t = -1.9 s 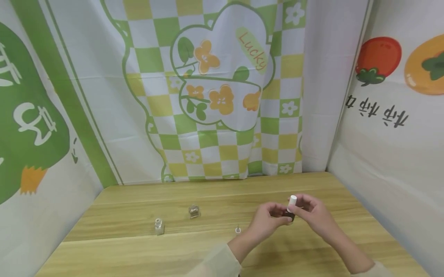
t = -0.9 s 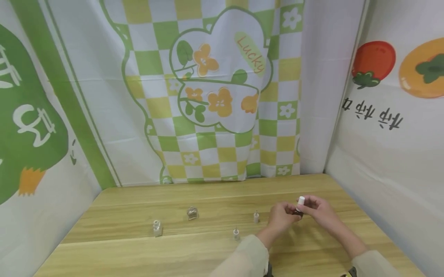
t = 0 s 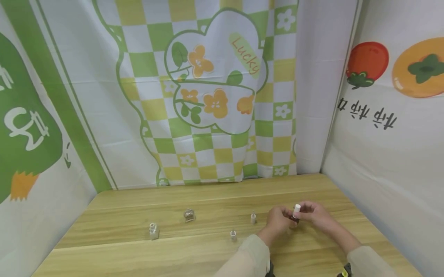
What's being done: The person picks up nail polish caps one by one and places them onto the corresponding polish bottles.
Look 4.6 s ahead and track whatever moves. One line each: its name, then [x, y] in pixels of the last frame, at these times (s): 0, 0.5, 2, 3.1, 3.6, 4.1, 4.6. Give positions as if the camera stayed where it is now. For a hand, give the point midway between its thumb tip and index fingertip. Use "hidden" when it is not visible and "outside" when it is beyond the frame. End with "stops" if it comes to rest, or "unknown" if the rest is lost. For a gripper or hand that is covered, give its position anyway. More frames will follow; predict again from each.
left hand: [287, 218] [287, 219] [285, 219] [284, 210] [278, 209] [249, 204] [209, 203]
right hand: [286, 210] [286, 210] [285, 211] [295, 202] [298, 199] [289, 200] [269, 206]

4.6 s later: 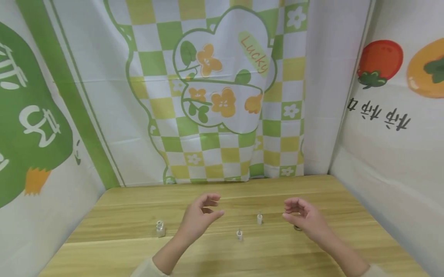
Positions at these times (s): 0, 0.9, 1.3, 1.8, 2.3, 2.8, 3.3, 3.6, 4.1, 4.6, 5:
clear glass nail polish bottle: [160, 229] [160, 229] [160, 229] [160, 229] [160, 228] [161, 227] [161, 227] [161, 226] [158, 222] [163, 215] [172, 211]
white nail polish cap with brush: [260, 219] [260, 219] [260, 219] [260, 219] [260, 220] [259, 219] [260, 219] [260, 219] [260, 217] [259, 212] [261, 209]
left hand: [217, 203] [159, 208] [155, 217] [156, 224] [158, 226] [157, 227] [155, 226] [154, 225] [152, 220] [157, 214] [168, 210]
right hand: [276, 207] [258, 211] [256, 213] [255, 217] [254, 218] [253, 218] [253, 217] [253, 217] [253, 216] [251, 211] [252, 209]

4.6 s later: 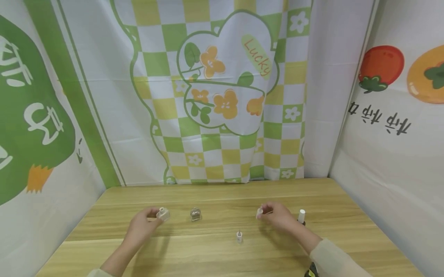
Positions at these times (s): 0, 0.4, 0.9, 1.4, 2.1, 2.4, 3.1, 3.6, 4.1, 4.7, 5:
clear glass nail polish bottle: [164, 215] [173, 211] [192, 214] [212, 221] [226, 228] [230, 231] [232, 235] [233, 236] stops
white nail polish cap with brush: [259, 213] [262, 210] [264, 209] [265, 211] [260, 217] [257, 220] [256, 227] [254, 229] [253, 229] [251, 229] [249, 229]
left hand: [158, 213] [168, 209] [187, 212] [206, 219] [221, 225] [225, 229] [227, 231] [228, 232] [228, 232] stops
right hand: [252, 213] [253, 210] [255, 209] [256, 212] [250, 217] [248, 221] [244, 227] [242, 229] [243, 229] [240, 230] [238, 230]

